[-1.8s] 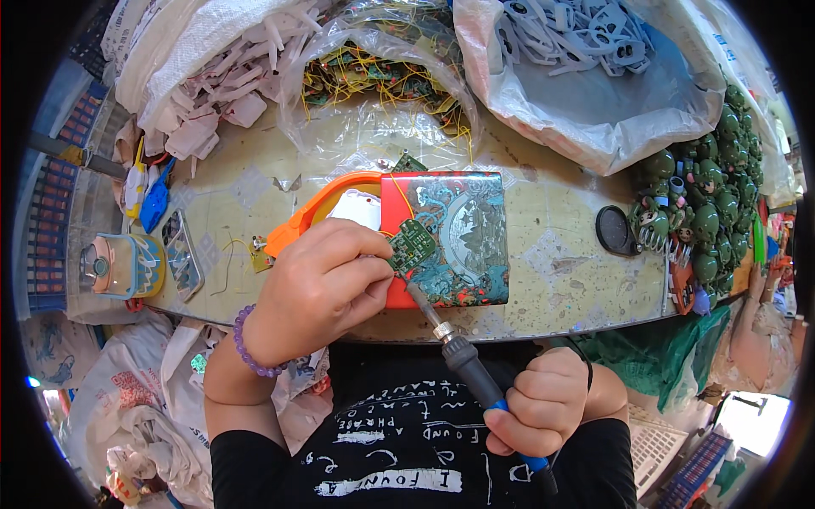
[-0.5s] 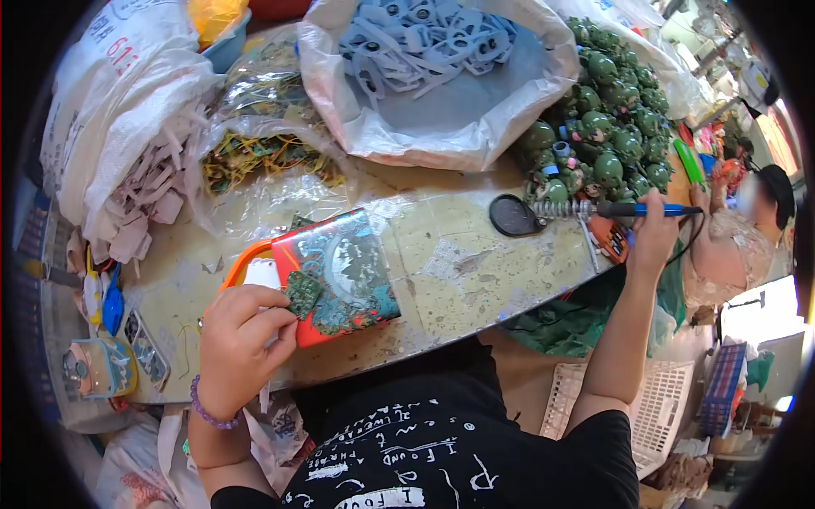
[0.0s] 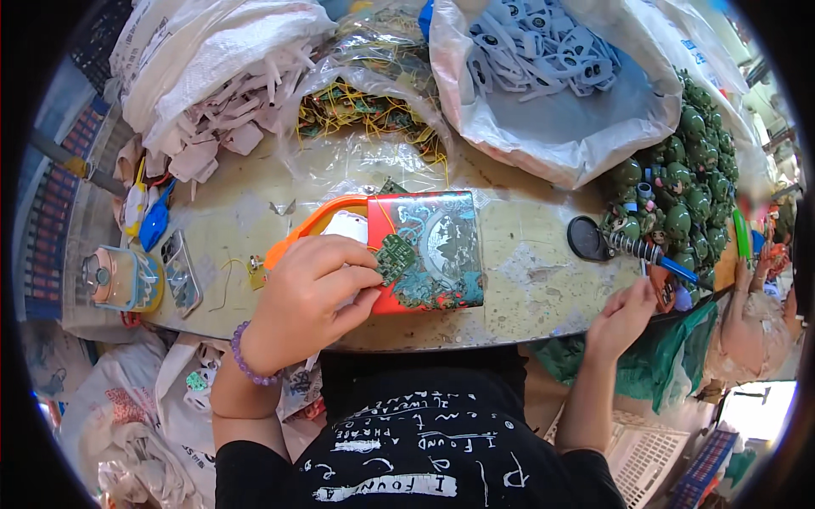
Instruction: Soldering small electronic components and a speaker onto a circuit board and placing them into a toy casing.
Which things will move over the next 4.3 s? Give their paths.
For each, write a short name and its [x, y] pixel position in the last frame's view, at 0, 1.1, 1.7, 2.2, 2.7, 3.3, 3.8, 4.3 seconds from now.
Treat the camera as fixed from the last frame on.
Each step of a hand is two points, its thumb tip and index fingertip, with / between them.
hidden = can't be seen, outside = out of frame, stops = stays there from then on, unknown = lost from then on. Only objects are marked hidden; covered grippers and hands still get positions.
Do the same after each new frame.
green circuit board with yellow wires: [393, 256] [319, 235] [327, 183] hidden hidden hidden hidden hidden
white toy casing front with speaker: hidden hidden hidden hidden [439, 190] [428, 237] [421, 243] [424, 249]
left hand: [368, 293]/[371, 281] [306, 249]/[304, 192] [332, 202]/[337, 169] [317, 197]/[323, 181] [311, 184]/[311, 173] [318, 193]/[321, 187] [349, 240]/[362, 230] [374, 268]/[389, 256]
right hand: [640, 277]/[638, 277] [366, 248]/[345, 198] [338, 197]/[332, 184] [485, 96]/[492, 89] [523, 229]/[510, 209] [395, 318]/[378, 277] [457, 326]/[429, 303] [425, 273]/[429, 246]

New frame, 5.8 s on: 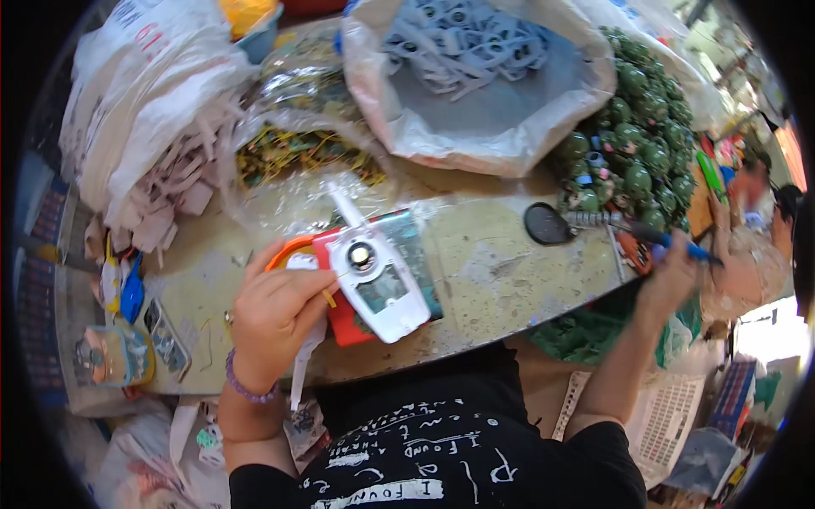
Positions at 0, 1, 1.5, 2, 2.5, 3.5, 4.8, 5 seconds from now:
blue and black soldering iron: [649, 234] [450, 322] [444, 321] [433, 341] [504, 312] [497, 309] [443, 320] [436, 322]
left hand: [322, 289]/[325, 280] [341, 281]/[347, 275] [343, 283]/[350, 279] [343, 282]/[349, 280] [331, 280]/[341, 266] [343, 287]/[337, 281] [343, 298]/[337, 299] [342, 298]/[336, 298]
right hand: [680, 236]/[677, 239] [501, 386]/[503, 343] [476, 369]/[488, 347] [459, 394]/[470, 374] [551, 386]/[553, 346] [538, 363]/[541, 331] [474, 375]/[483, 354] [468, 382]/[474, 358]

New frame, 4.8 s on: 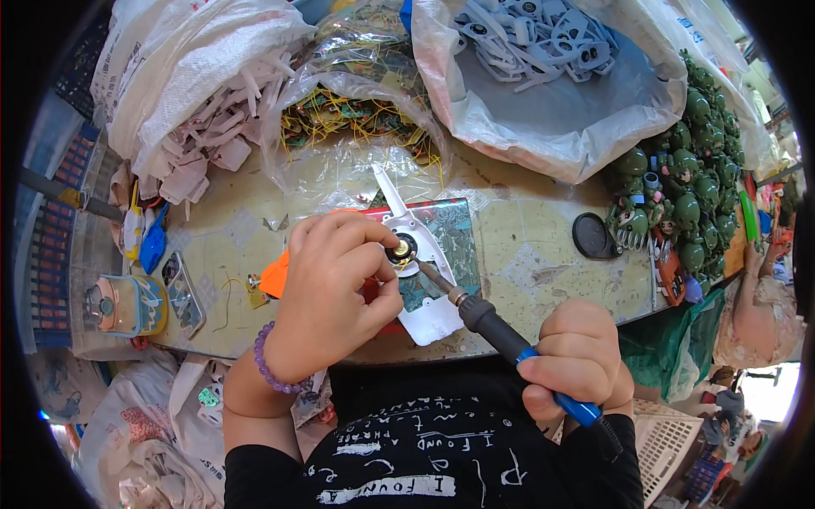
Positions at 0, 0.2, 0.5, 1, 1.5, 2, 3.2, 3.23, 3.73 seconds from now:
blue and black soldering iron: [499, 333] [494, 336] [497, 331] [696, 275] [723, 284] [663, 246] [668, 253] stops
white toy casing back half: hidden hidden hidden hidden hidden hidden [337, 314] [336, 323] [330, 293]
white toy casing front with speaker: [415, 276] [415, 276] [415, 276] [415, 276] [415, 276] [415, 276] hidden hidden [327, 277]
left hand: [381, 282]/[375, 283] [380, 282]/[374, 282] [377, 282]/[373, 283] [382, 280]/[376, 281] [377, 277]/[372, 276] [375, 277]/[369, 274] [314, 318]/[316, 291] [314, 323]/[315, 297] [318, 356]/[323, 355]
right hand: [508, 387]/[524, 369] [503, 395]/[515, 372] [510, 380]/[521, 360] [727, 309]/[718, 302] [750, 284]/[744, 285] [677, 238]/[674, 239] [284, 282]/[249, 253] [293, 315]/[258, 295] [364, 374]/[358, 375]

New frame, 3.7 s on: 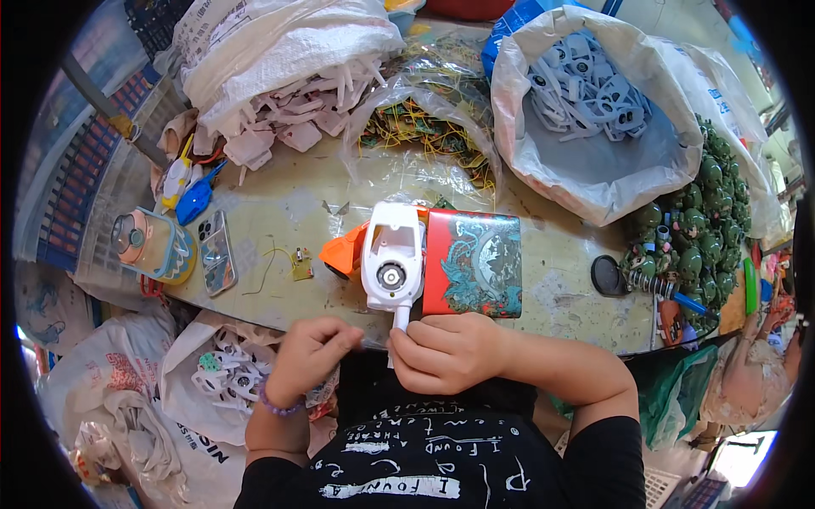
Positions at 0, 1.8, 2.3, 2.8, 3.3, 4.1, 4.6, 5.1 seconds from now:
white toy casing front with speaker: [393, 258] [258, 375] hidden hidden hidden hidden hidden hidden
white toy casing back half: hidden hidden hidden hidden hidden [336, 242] [378, 248] [369, 248]
left hand: [354, 336]/[356, 338] [214, 347]/[204, 341] [150, 300]/[145, 297] [219, 266]/[211, 246] [298, 129]/[289, 131] [331, 220]/[327, 215] [329, 234]/[347, 202] [336, 300]/[318, 268]
right hand: [402, 355]/[401, 353] [291, 363]/[302, 373] [266, 354]/[280, 376] [299, 390]/[301, 377] [447, 376]/[435, 364] [492, 190]/[486, 184] [494, 189]/[485, 188] [479, 169]/[478, 166]

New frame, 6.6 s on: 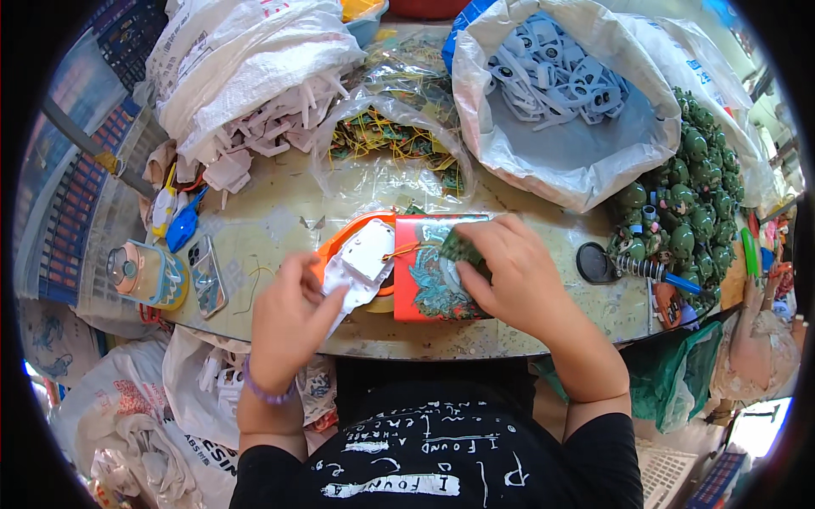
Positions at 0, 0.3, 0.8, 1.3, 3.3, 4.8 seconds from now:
blue and black soldering iron: [661, 274] [661, 274] [661, 274] [661, 274] [675, 334] [487, 328]
white toy casing back half: [358, 265] [349, 268] [335, 270] [370, 275] [381, 273] [381, 273]
green circuit board with yellow wires: [463, 247] [445, 253] [449, 244] [443, 254] [438, 245] [440, 244]
left hand: [339, 287]/[317, 258] [334, 331]/[317, 301] [298, 335]/[285, 324] [384, 308]/[371, 290] [403, 266]/[406, 258] [406, 267]/[408, 261]
right hand: [464, 265]/[463, 228] [454, 268]/[441, 234] [382, 311]/[374, 276] [431, 267]/[434, 257] [687, 357]/[710, 356] [484, 392]/[509, 375]

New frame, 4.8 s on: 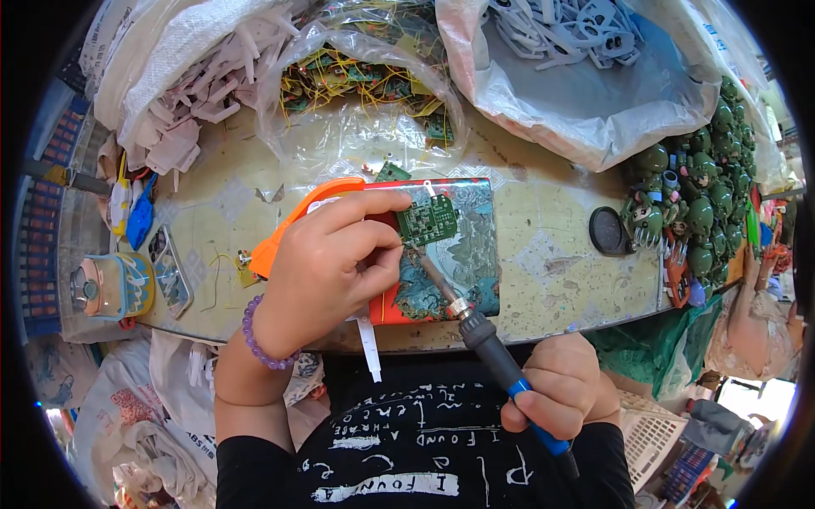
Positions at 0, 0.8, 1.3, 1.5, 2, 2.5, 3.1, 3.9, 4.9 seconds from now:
blue and black soldering iron: [494, 356] [478, 358] [491, 365] [494, 362] [575, 323] [578, 197] [575, 225] [527, 344] [528, 353]
left hand: [384, 250]/[385, 244] [393, 252]/[389, 244] [393, 252]/[389, 244] [394, 251]/[390, 243] [355, 267]/[345, 230] [367, 247]/[369, 238] [396, 241]/[393, 234] [394, 251]/[394, 243] [397, 252]/[396, 243]
right hand: [485, 406]/[517, 397] [476, 403]/[496, 400] [486, 408]/[509, 410] [489, 406]/[513, 407] [578, 386]/[597, 356] [579, 222]/[578, 187] [591, 258]/[589, 224] [512, 376]/[532, 366] [507, 385]/[526, 375]

